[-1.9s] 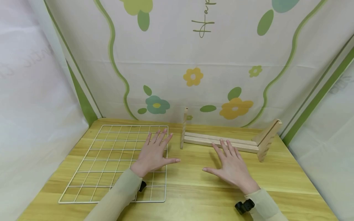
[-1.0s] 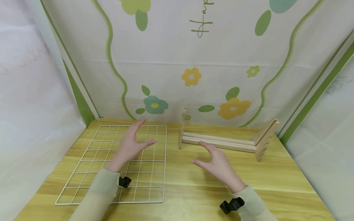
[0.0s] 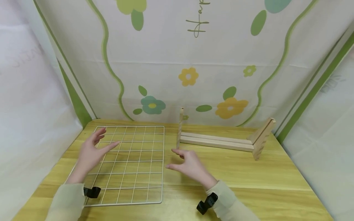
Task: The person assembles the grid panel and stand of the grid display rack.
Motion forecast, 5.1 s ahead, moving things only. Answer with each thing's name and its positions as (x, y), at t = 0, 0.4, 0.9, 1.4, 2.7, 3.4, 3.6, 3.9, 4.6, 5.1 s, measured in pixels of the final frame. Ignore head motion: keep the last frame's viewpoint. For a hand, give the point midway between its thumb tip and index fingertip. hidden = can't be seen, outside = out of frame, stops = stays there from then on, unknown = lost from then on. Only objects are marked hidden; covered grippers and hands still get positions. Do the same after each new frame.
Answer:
white wire grid panel: (120, 162) (120, 162) (120, 162) (120, 162) (120, 160) (122, 156) (122, 155) (121, 152) (121, 144) (120, 137)
left hand: (109, 136) (94, 140) (87, 145) (85, 149) (76, 146) (75, 141) (76, 139) (75, 135) (70, 126) (65, 121)
right hand: (169, 159) (163, 162) (159, 162) (159, 162) (160, 162) (164, 158) (165, 157) (166, 154) (168, 150) (168, 145)

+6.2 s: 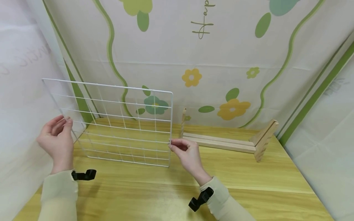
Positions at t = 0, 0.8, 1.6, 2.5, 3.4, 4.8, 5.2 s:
left hand: (63, 118) (80, 114) (92, 113) (92, 113) (94, 112) (92, 114) (92, 114)
right hand: (169, 146) (169, 145) (169, 146) (180, 145) (221, 151) (277, 141) (276, 133)

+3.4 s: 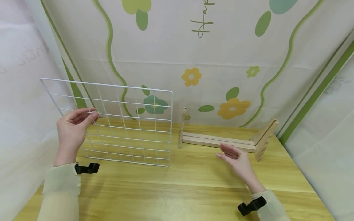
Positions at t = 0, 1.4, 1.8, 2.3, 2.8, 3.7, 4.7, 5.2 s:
left hand: (93, 112) (91, 114) (91, 114) (90, 116) stops
right hand: (221, 150) (278, 140) (276, 133) (275, 130) (273, 129) (270, 128) (274, 132) (270, 132)

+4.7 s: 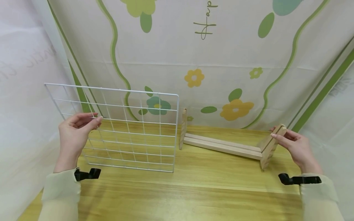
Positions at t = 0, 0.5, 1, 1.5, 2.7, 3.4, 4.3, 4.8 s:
wooden slotted stand: (222, 146) (220, 148) (213, 147) (205, 147) (188, 151) (183, 150) stops
right hand: (277, 133) (274, 134) (266, 133) (258, 132) (235, 131) (230, 132) stops

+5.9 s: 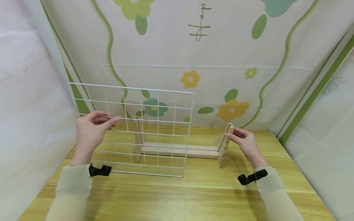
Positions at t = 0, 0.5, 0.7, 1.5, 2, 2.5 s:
white wire grid panel: (137, 134) (144, 133) (147, 133) (159, 136) (169, 134) (177, 134)
left hand: (113, 118) (122, 117) (125, 117) (138, 117) (148, 114) (157, 111)

